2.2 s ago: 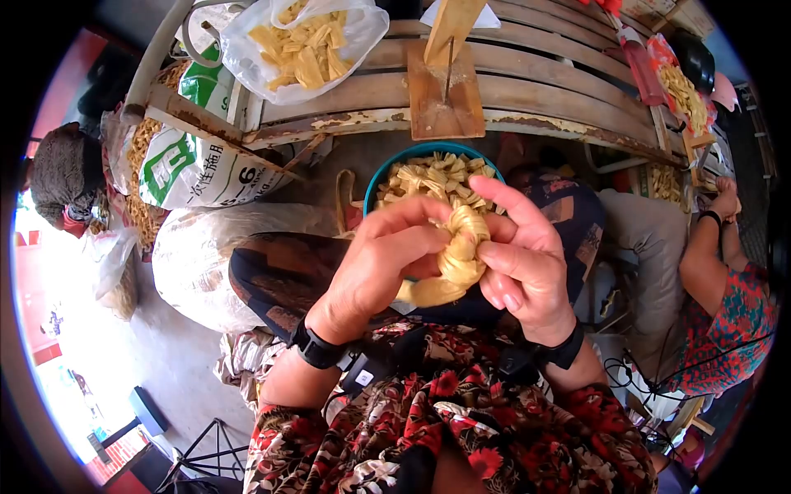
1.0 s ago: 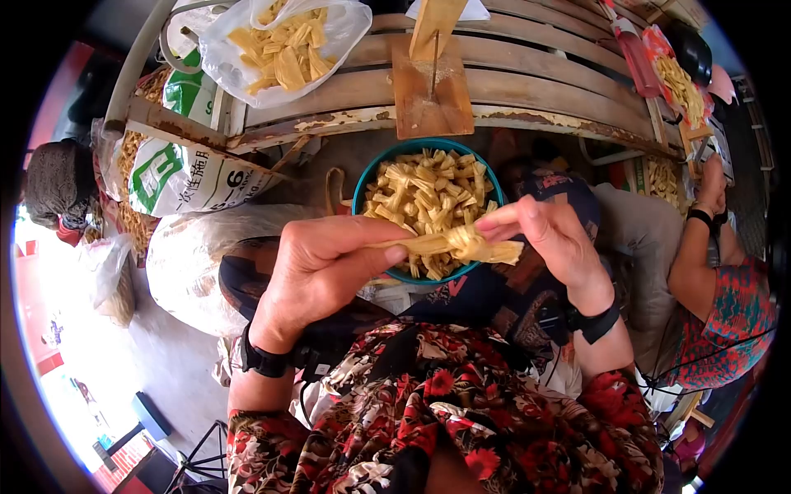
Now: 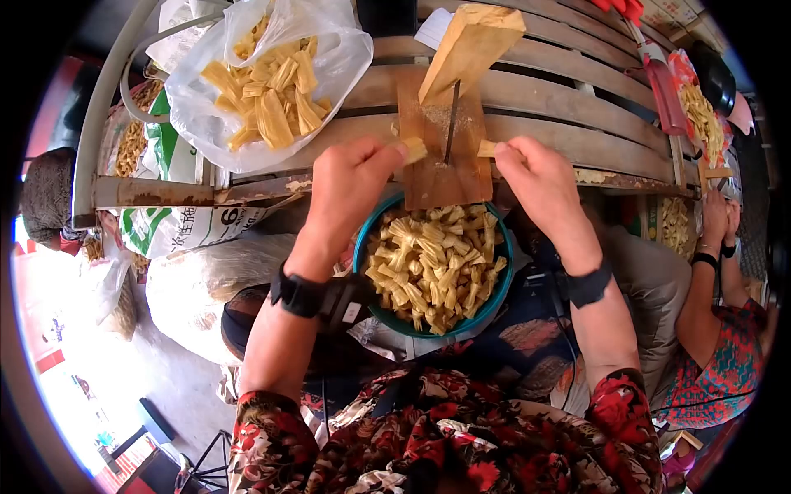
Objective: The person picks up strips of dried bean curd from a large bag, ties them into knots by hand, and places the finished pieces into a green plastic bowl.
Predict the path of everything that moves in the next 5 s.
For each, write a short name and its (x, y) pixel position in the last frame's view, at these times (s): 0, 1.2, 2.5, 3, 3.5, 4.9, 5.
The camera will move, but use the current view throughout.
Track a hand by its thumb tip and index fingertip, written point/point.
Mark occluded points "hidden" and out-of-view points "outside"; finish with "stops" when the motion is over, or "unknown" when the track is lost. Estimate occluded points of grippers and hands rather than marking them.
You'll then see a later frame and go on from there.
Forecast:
yellow dried bean curd strip: (413, 151) (457, 362) (464, 384) (434, 412) (446, 145) (439, 384) (452, 376)
left hand: (403, 150)/(393, 166) (443, 361)/(456, 346) (411, 382)/(413, 370) (395, 402)/(393, 395) (419, 140)/(404, 138) (443, 384)/(442, 365) (445, 378)/(447, 367)
right hand: (494, 148)/(507, 161) (473, 384)/(495, 313) (530, 384)/(495, 386) (479, 428)/(476, 436) (481, 146)/(491, 145) (487, 381)/(484, 358) (467, 394)/(485, 339)

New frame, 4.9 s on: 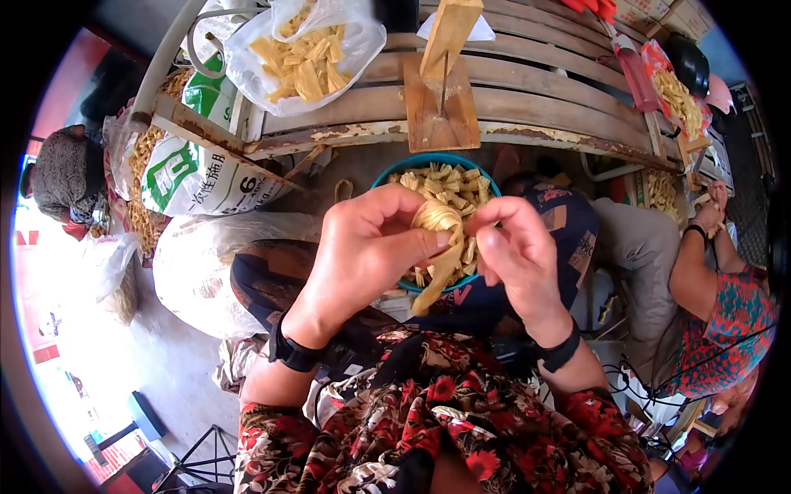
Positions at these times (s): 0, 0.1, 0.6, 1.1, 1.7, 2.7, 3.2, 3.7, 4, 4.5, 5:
yellow dried bean curd strip: (441, 241) (453, 239) (457, 249) (459, 248) (447, 179) (495, 171) (456, 247) (459, 225) (459, 247) (468, 243) (464, 253)
left hand: (444, 238)/(443, 221) (446, 243)/(448, 232) (446, 252)/(465, 271) (420, 252)/(419, 239) (414, 179)/(411, 166) (449, 217)/(452, 201) (455, 239)/(459, 204) (452, 237)/(451, 221) (434, 221)/(441, 202) (476, 251)/(472, 261) (419, 262)/(419, 255)
right hand: (483, 230)/(478, 219) (468, 252)/(477, 202) (481, 253)/(484, 194) (524, 237)/(486, 260) (481, 193)/(484, 215) (565, 124)/(540, 132) (481, 219)/(472, 228) (479, 236)/(492, 189) (492, 244)/(473, 195) (503, 251)/(495, 267) (517, 223)/(487, 247)

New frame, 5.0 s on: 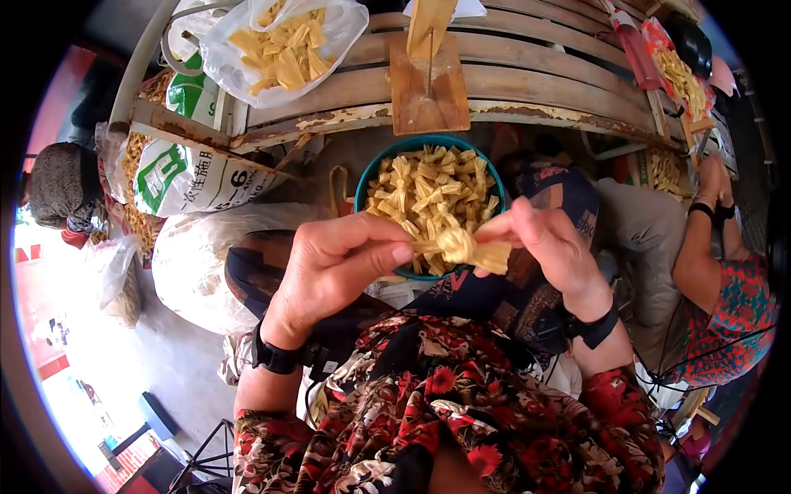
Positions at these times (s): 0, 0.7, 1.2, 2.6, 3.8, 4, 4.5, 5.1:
yellow dried bean curd strip: (455, 245) (430, 83) (442, 111) (439, 233) (457, 225) (475, 246) (472, 257) (427, 279)
left hand: (406, 256)/(406, 248) (404, 87)/(394, 89) (432, 76)/(426, 101) (425, 213)/(423, 175) (452, 264)/(445, 184) (458, 247)/(459, 225) (424, 260)/(432, 270) (398, 277)/(389, 270)
right hand: (511, 211)/(481, 237) (457, 80)/(468, 91) (445, 80)/(447, 86) (474, 224)/(452, 173) (506, 237)/(508, 266) (502, 223)/(490, 259) (536, 243)/(528, 288) (460, 279)/(469, 307)

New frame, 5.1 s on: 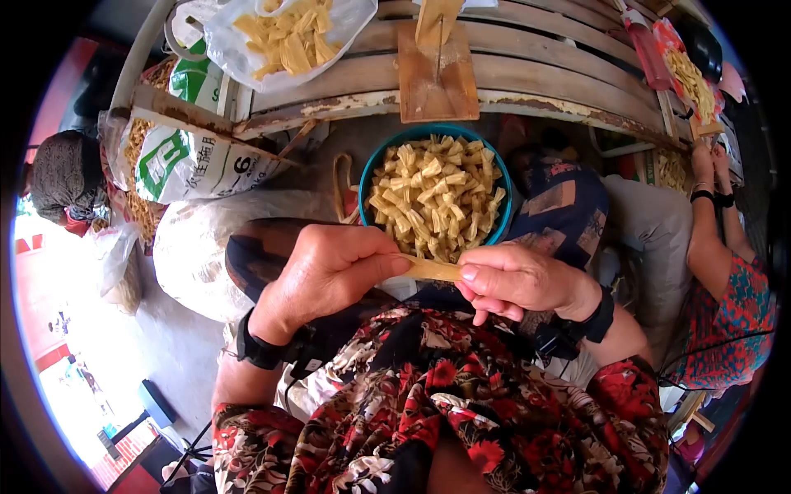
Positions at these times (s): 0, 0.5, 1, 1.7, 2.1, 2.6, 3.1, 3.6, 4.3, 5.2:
yellow dried bean curd strip: (433, 269) (448, 208) (460, 240) (425, 262) (413, 276) (415, 277) (427, 262) (409, 313) (449, 89) hidden
left hand: (403, 266)/(394, 259) (434, 238)/(449, 203) (420, 240)/(429, 231) (411, 284)/(414, 249) (397, 276)/(389, 252) (397, 283)/(401, 302) (393, 273)/(401, 265) (434, 292)/(438, 321) (424, 95)/(412, 111) (245, 161)/(256, 155)
right hand: (467, 271)/(475, 300) (464, 229)/(448, 223) (467, 244)/(448, 246) (419, 283)/(420, 255) (411, 302)/(393, 264) (413, 303)/(445, 278) (470, 277)/(475, 266) (460, 302)/(465, 288) (478, 91)/(485, 102) (449, 179)/(463, 175)

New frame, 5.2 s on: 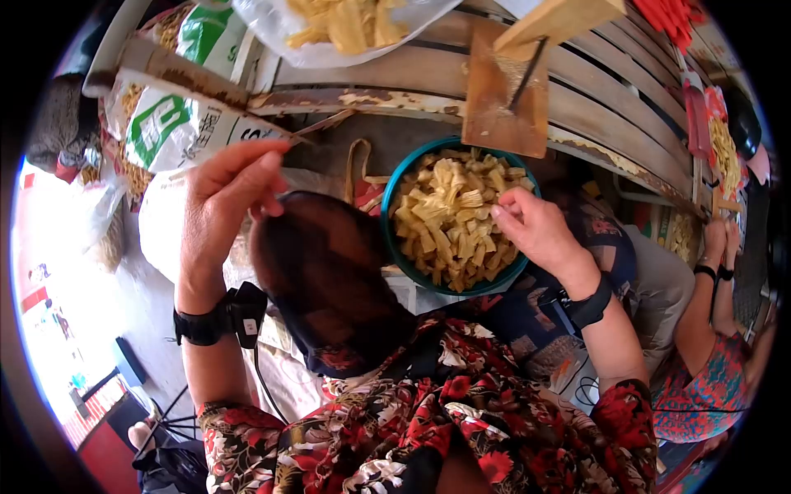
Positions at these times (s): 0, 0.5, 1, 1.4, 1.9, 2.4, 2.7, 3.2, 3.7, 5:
long yellow dried bean curd strip: hidden (292, 226) (298, 216) (151, 238) (112, 327) (151, 350) outside (578, 458) (525, 418) (489, 311)
left hand: (274, 158)/(286, 148) (315, 252)/(319, 249) (321, 227)/(320, 229) (138, 226)/(152, 212) unknown
right hand: (496, 211)/(507, 206) (463, 179)/(475, 175) (459, 173)/(471, 172) (461, 182)/(484, 186) (192, 357)/(209, 325) (446, 303)/(438, 259) (495, 436)/(420, 311) (671, 360)/(645, 331) (525, 412)/(515, 388) (513, 307)/(524, 249)

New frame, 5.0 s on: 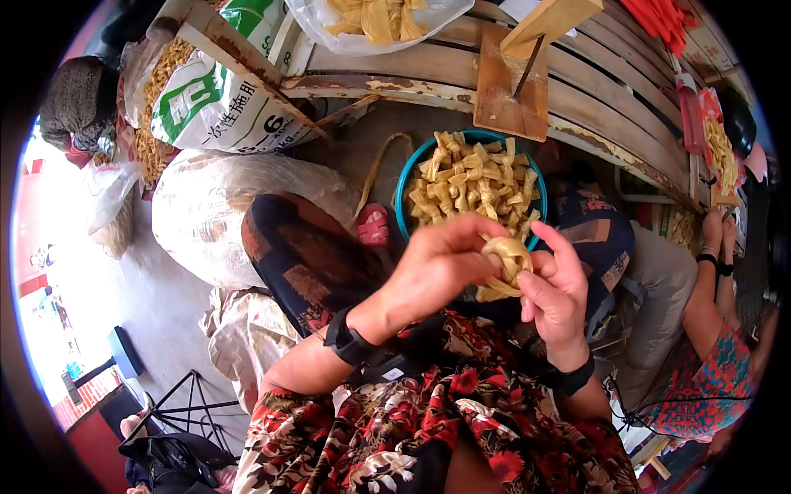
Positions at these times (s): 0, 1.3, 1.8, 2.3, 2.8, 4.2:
long yellow dried bean curd strip: (507, 263) (542, 272) (545, 284) (516, 326) (531, 80) (563, 262)
left hand: (492, 259)/(503, 241) (494, 285)/(494, 269) (509, 285)/(507, 271) (487, 322)/(490, 315) (508, 75)/(494, 76) (582, 261)/(582, 225)
right hand: (526, 275)/(534, 223) (589, 284)/(549, 298) (599, 272)/(549, 259) (554, 359)/(558, 348) (555, 92)/(561, 100) (586, 240)/(568, 249)

